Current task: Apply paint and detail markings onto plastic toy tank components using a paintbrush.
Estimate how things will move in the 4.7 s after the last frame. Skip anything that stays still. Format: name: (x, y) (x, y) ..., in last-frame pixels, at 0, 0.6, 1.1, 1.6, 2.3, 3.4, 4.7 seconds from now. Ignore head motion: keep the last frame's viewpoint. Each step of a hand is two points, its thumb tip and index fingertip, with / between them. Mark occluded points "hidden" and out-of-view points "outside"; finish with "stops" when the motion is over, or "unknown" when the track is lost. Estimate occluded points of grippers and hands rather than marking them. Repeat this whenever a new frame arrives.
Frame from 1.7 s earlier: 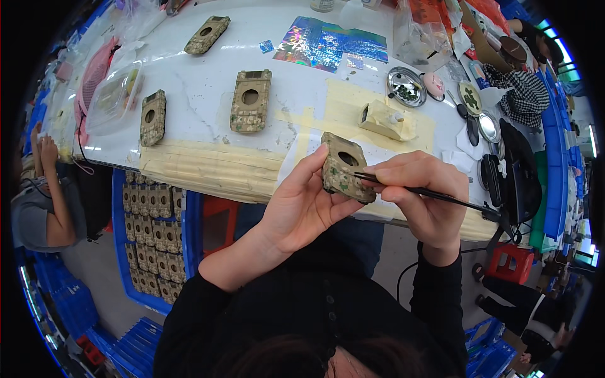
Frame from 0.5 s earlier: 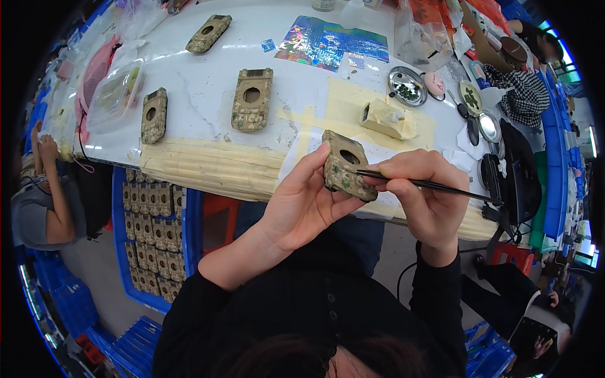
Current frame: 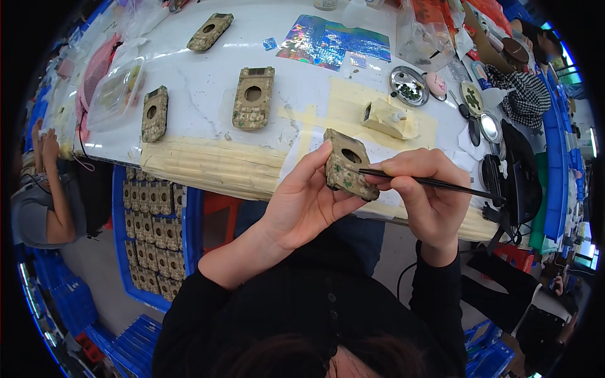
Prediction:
black tweezers: (428, 182) (427, 184) (425, 185) (424, 185) (424, 184) (423, 192) (421, 157)

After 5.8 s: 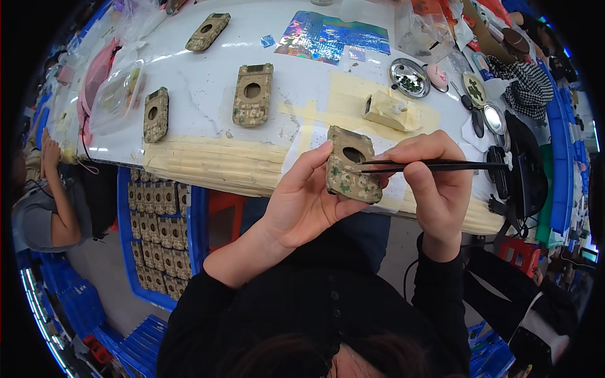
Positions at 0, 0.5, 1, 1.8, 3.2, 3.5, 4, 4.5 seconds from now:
camouflage toy tank hull: hidden hidden (353, 166) hidden (350, 162) (336, 155) (339, 153) (342, 155)
black tweezers: (433, 165) (431, 166) (430, 167) (430, 166) (453, 157) (461, 152) (421, 136) (452, 169)
right hand: (403, 167)/(396, 157) (398, 168)/(391, 159) (396, 167)/(390, 159) (396, 166)/(391, 160) (458, 150)/(434, 143) (449, 135)/(442, 130) (404, 115)/(413, 108) (418, 140)/(426, 131)

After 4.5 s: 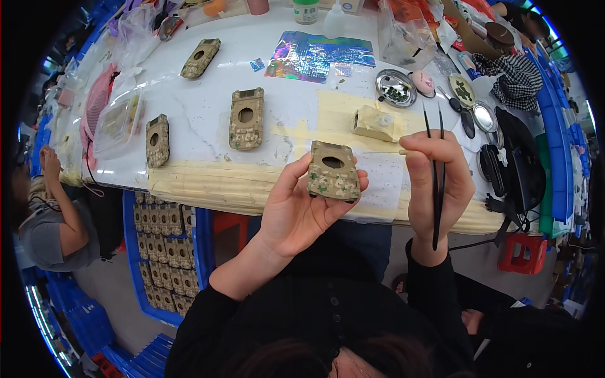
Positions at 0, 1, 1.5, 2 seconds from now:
camouflage toy tank hull: (334, 171) (335, 175) (327, 175) (317, 172)
black tweezers: (438, 175) (406, 182) (432, 150) (425, 147)
left hand: (302, 155)/(351, 157) (303, 155)/(349, 157) (298, 157)/(347, 159) (289, 154)/(341, 157)
right hand: (402, 151)/(409, 142) (369, 167)/(373, 164) (411, 118)/(418, 117) (414, 116)/(421, 110)

